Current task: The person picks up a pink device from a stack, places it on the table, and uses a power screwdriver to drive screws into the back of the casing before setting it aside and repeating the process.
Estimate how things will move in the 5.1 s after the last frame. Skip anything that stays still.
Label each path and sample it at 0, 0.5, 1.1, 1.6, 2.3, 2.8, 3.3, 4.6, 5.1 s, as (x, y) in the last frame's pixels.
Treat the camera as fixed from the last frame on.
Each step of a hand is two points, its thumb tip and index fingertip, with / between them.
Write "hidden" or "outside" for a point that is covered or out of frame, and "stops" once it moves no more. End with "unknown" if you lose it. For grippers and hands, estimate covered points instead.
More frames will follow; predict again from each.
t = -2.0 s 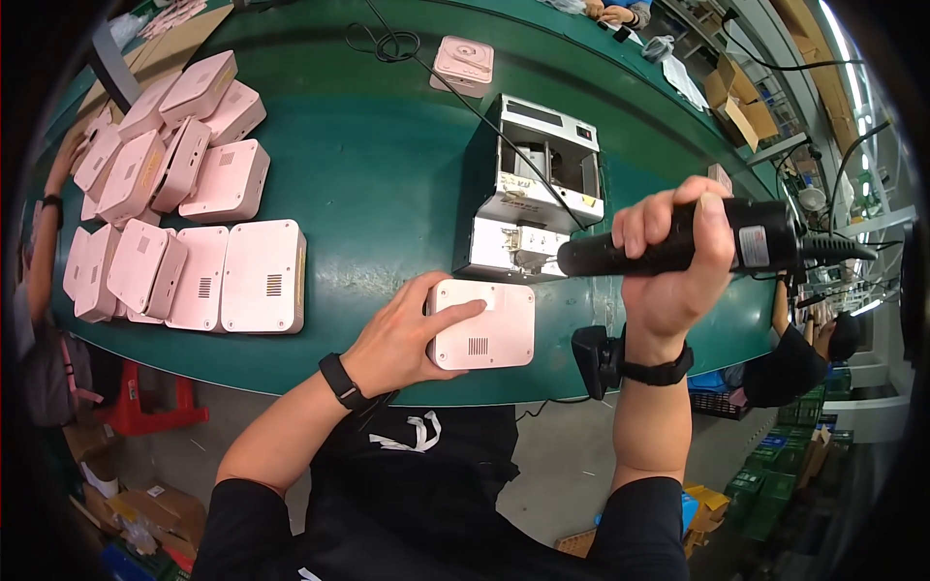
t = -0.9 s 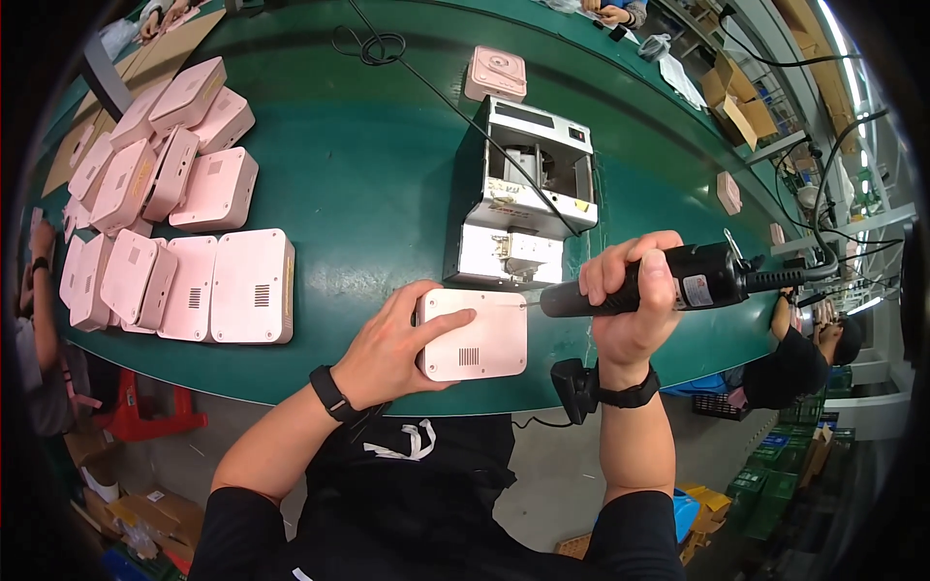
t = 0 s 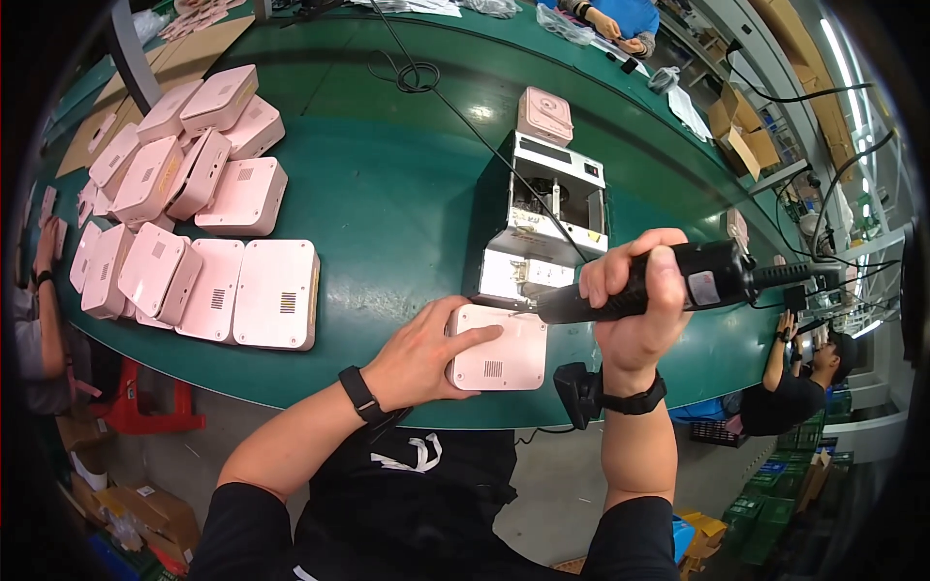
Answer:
black power screwdriver: (650, 285) (625, 285) (657, 285) (620, 308) (676, 289) (658, 368) (640, 374) (604, 393) (647, 357)
pink device casing: (497, 349) (496, 346) (522, 360) (520, 356) (481, 354) (481, 346) hidden (475, 349) (478, 351)
left hand: (470, 387)/(501, 331) (471, 387)/(501, 331) (492, 393)/(527, 340) (493, 394)/(525, 343) (455, 392)/(479, 336) (451, 383)/(477, 324) unknown
right hand: (659, 250)/(638, 246) (628, 262)/(611, 257) (671, 247)/(648, 238) (614, 289)/(599, 274) (694, 251)/(671, 239) (684, 350)/(659, 330) (653, 366)/(635, 349) (610, 393)/(593, 361) (676, 340)/(649, 315)

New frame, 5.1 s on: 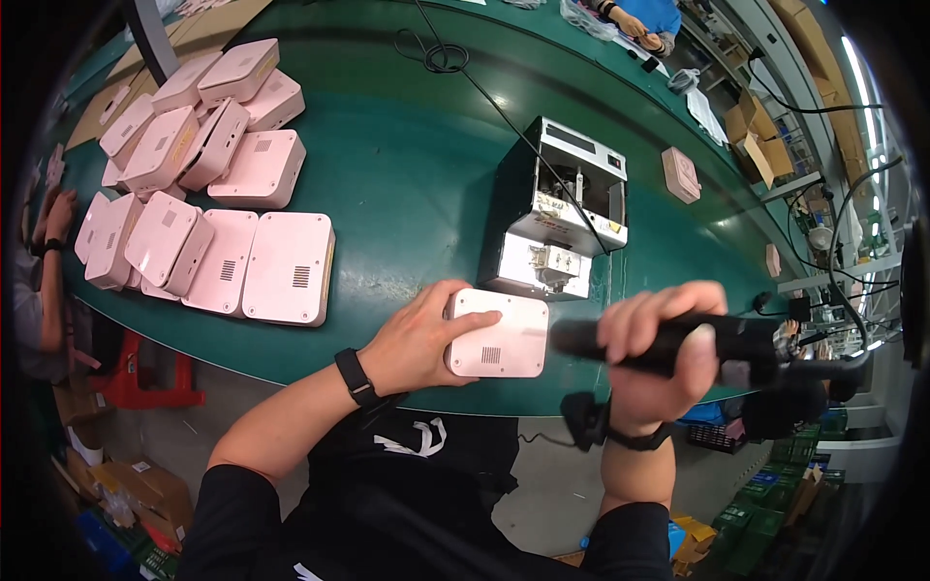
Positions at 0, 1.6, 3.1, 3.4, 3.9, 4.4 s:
black power screwdriver: (668, 346) (612, 395) (677, 395) (670, 355) (690, 272) (690, 319)
pink device casing: (497, 334) (517, 343) (535, 75) stops
pink device casing: (288, 267) (288, 267) (299, 266) (437, 353) (505, 352) (499, 342)
left hand: (472, 372)/(500, 318) (495, 382)/(525, 327) (340, 296)/(320, 229) (425, 396)/(462, 348) (465, 397)/(506, 337) (454, 382)/(500, 328)
right hand: (698, 330)/(671, 305) (620, 402)/(603, 356) (686, 378)/(685, 370) (669, 337)/(675, 331) (704, 230)/(694, 230) (684, 281)/(681, 280)

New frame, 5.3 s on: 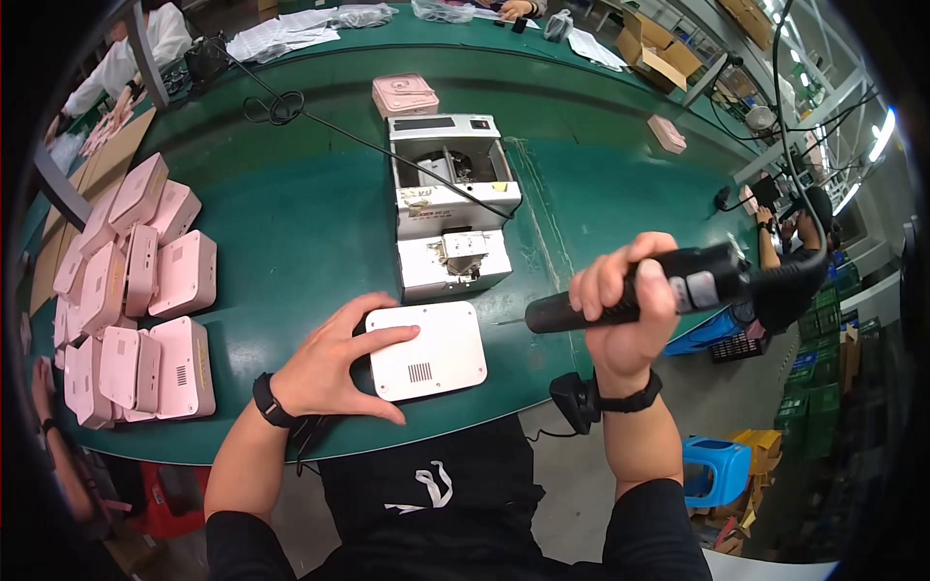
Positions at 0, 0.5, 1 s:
black power screwdriver: (639, 293) (582, 411) (597, 435)
left hand: (401, 408)/(415, 335) (407, 383)/(407, 363) (400, 397)/(401, 386)
right hand: (650, 262)/(634, 250) (644, 438)/(604, 343) (728, 503)/(671, 377)

